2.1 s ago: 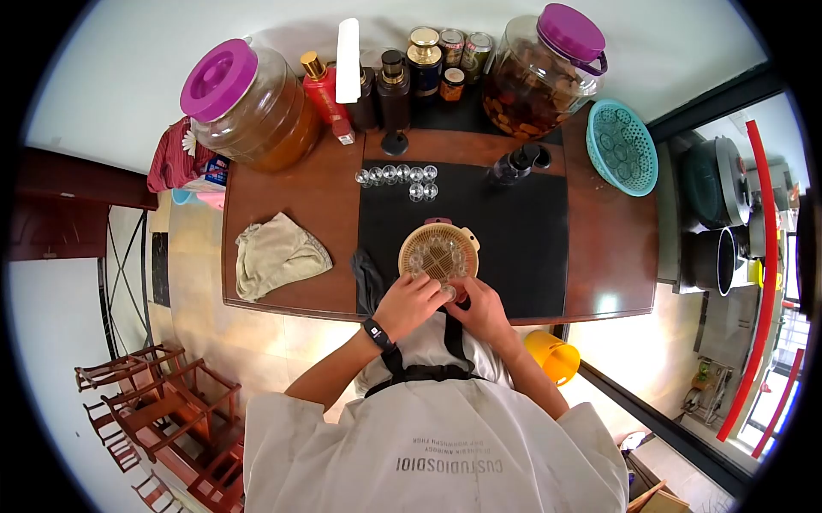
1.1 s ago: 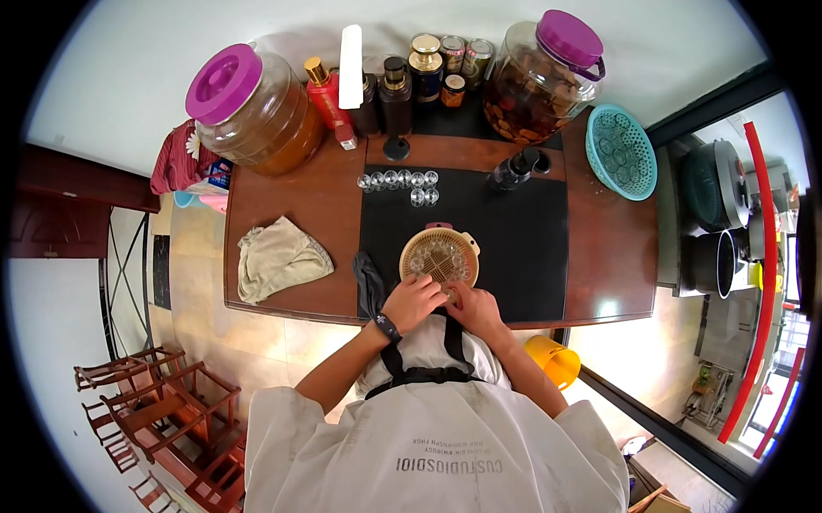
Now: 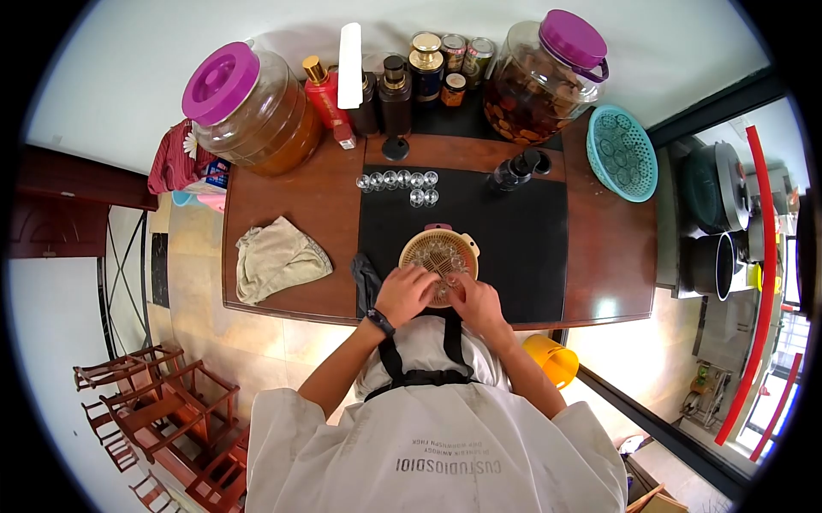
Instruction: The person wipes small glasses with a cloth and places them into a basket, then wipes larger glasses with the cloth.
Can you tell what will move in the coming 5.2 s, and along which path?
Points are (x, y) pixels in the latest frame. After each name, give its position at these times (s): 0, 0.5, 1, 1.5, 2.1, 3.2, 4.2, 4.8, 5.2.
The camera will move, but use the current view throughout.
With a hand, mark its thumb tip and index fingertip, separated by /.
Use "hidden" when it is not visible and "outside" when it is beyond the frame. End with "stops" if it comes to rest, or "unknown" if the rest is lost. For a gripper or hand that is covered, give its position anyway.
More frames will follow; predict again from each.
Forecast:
small stemmed shot glass: (416, 198) (417, 196) (411, 238) (428, 271) (434, 263) (430, 254) (428, 256) hidden hidden
small stemmed shot glass: (432, 198) (431, 197) (459, 241) (457, 268) (447, 267) (449, 261) (447, 261) hidden hidden
left hand: (431, 290)/(436, 279) (414, 208)/(413, 198) (412, 249)/(410, 244) (428, 279)/(432, 261) (430, 272)/(433, 255) (429, 267)/(433, 253) (428, 271)/(429, 258) (419, 255)/(415, 248) (368, 194)/(362, 174)
right hand: (451, 293)/(453, 276) (438, 209)/(435, 200) (464, 250)/(467, 239) (465, 273)/(469, 256) (443, 274)/(445, 258) (444, 274)/(452, 260) (444, 274)/(447, 258) (445, 270)/(449, 256) (428, 196)/(431, 172)

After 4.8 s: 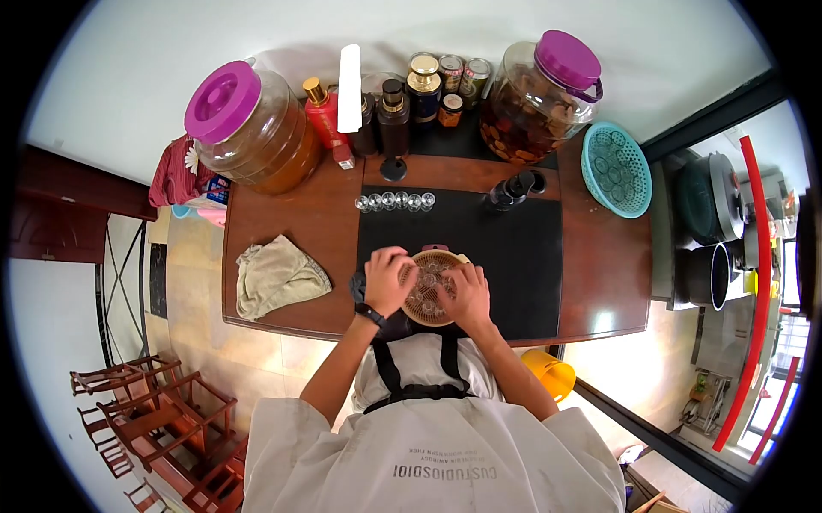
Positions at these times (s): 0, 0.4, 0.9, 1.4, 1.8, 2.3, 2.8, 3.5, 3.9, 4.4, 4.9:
small stemmed shot glass: (361, 203) (362, 204) (367, 267) (405, 302) (417, 300) (426, 298) (425, 299) (423, 296) stops
small stemmed shot glass: (428, 200) (427, 202) (450, 271) (441, 300) (442, 299) (441, 298) (441, 300) (441, 300) (445, 301) stops
left hand: (416, 275)/(413, 268) (367, 214)/(360, 195) (372, 272)/(362, 259) (410, 308)/(404, 291) (419, 307)/(419, 288) (428, 303)/(431, 285) (427, 304)/(431, 288) (423, 302)/(426, 285) (428, 301)/(429, 286) (427, 300)/(426, 282) (425, 298)/(424, 281)
right hand: (442, 290)/(446, 276) (425, 217)/(428, 193) (458, 275)/(464, 259) (440, 308)/(443, 294) (441, 307)/(441, 292) (441, 308)/(441, 291) (439, 308)/(446, 303) (443, 305)/(446, 301) (443, 303)/(448, 299) stops

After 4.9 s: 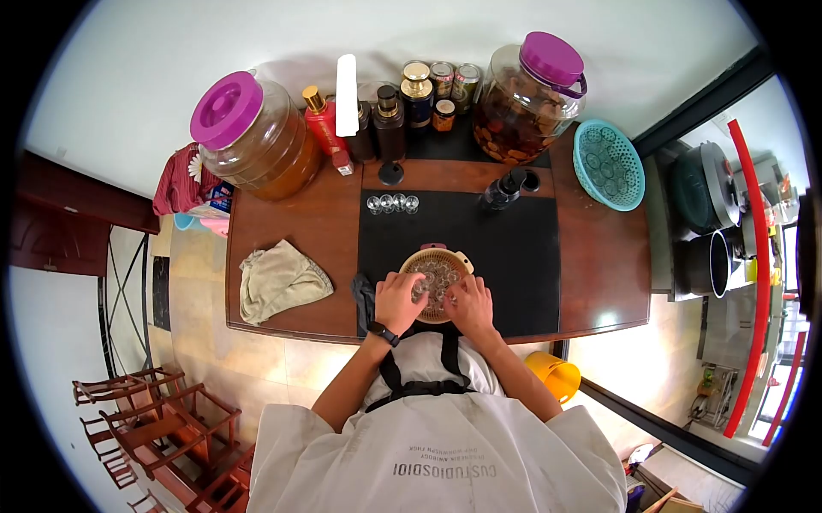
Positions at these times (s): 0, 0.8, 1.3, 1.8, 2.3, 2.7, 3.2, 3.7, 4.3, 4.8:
small stemmed shot glass: (372, 204) (372, 204) (374, 204) (368, 253) (399, 310) (405, 313) (410, 312) (416, 305) (415, 303) hidden
small stemmed shot glass: (411, 204) (411, 204) (413, 201) (461, 238) (459, 273) (454, 270) (454, 273) (454, 275) (454, 275) hidden
left hand: (425, 295)/(423, 278) (419, 291)/(418, 276) (379, 215)/(374, 205) (368, 257)/(363, 244) (404, 317)/(400, 303) (409, 318)/(408, 304) (412, 319)/(410, 303) (415, 310)/(418, 294) (416, 311)/(416, 296) (394, 230)/(393, 217)
right hand: (448, 299)/(451, 295) (450, 296)/(453, 291) (418, 218)/(417, 204) (464, 249)/(471, 229) (459, 282)/(459, 270) (454, 276)/(453, 259) (458, 281)/(460, 271) stops

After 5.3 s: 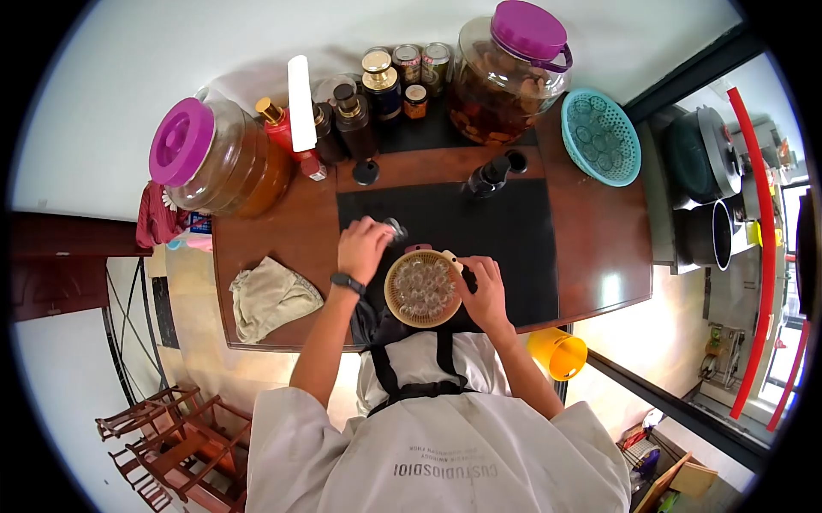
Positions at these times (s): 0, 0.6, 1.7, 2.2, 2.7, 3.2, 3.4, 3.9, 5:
beige plastic basket: (424, 287) (424, 287) (424, 287) (424, 287) (424, 287) (424, 287) (423, 287) (422, 273) (417, 145)
dark grey cloth: (366, 319) (366, 319) (366, 319) (366, 319) (366, 319) (366, 319) (366, 319) (366, 319) (398, 327)
small stemmed shot glass: (387, 231) (392, 312) (412, 317) (410, 293) hidden hidden hidden hidden hidden
small stemmed shot glass: (397, 230) (440, 308) (426, 316) (434, 272) (428, 265) (432, 269) hidden hidden hidden
left hand: (389, 237)/(388, 234) (400, 318)/(395, 306) (415, 329)/(417, 311) (420, 319)/(414, 291) (424, 316)/(416, 284) (438, 308)/(432, 271) (441, 307)/(435, 272) (437, 294)/(437, 262) (387, 311)/(385, 307)
right hand: (459, 280)/(463, 261) (434, 315)/(434, 295) (413, 323)/(413, 306) (433, 279)/(437, 264) (428, 272)/(423, 258) (437, 274)/(430, 261) (453, 273)/(453, 255) (448, 285)/(441, 286) (459, 327)/(459, 318)

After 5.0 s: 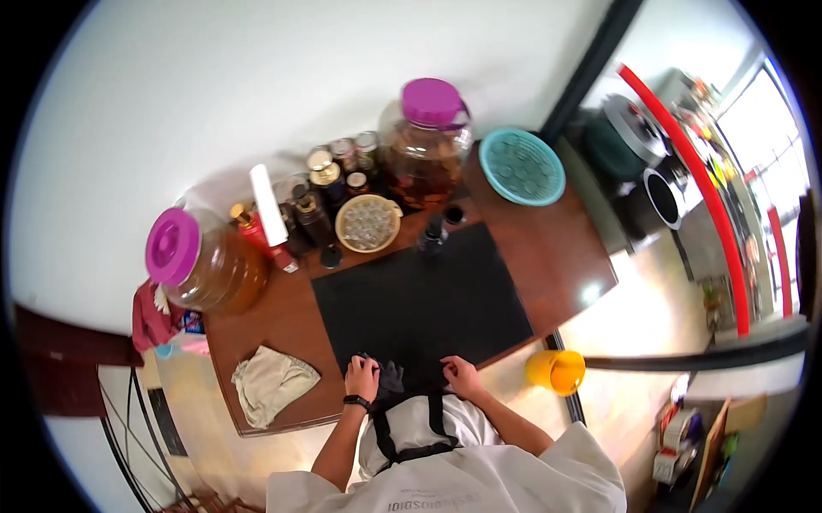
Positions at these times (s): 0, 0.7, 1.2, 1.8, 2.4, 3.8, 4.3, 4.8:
turquoise plastic colander: (521, 167) (521, 167) (525, 166) (544, 222) stops
dark grey cloth: (389, 378) (446, 340) (496, 294) (499, 295) (553, 291) (556, 298) (537, 298) (528, 332)
clear glass tumbler: hidden hidden hidden hidden (525, 236) (490, 331) (507, 322) (518, 326)
left hand: (378, 371)/(375, 367) (433, 330)/(429, 326) (477, 291)/(471, 287) (487, 290)/(480, 289) (530, 247)/(529, 240) (469, 317)/(485, 312) (521, 325)/(514, 310) (500, 310)/(503, 296)
right hand: (445, 368)/(443, 361) (522, 306)/(520, 301) (531, 201)/(522, 205) (543, 290)/(537, 291) (548, 303)/(556, 293) (581, 279)/(567, 280) (538, 299)/(536, 286) (530, 359)/(517, 333)

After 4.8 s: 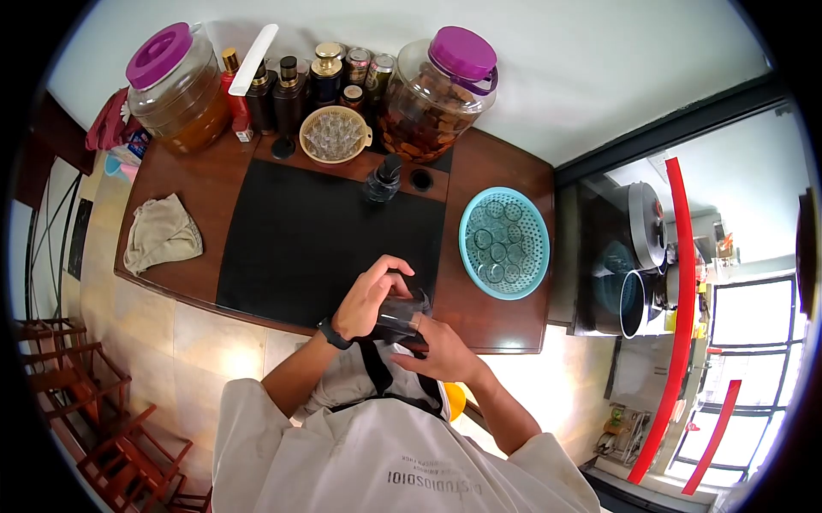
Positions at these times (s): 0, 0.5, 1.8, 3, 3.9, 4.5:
clear glass tumbler: (399, 312) (407, 312) (424, 299) (407, 324) (409, 314) (412, 313)
left hand: (387, 276)/(406, 271) (407, 303)/(415, 288) (425, 310)/(420, 272) (404, 324)/(411, 303) (404, 339)/(412, 290) (407, 327)/(410, 284)
right hand: (394, 359)/(397, 321) (418, 358)/(395, 322) (411, 344)/(421, 301) (428, 341)/(399, 313) (441, 331)/(414, 308) (440, 314)/(411, 302)

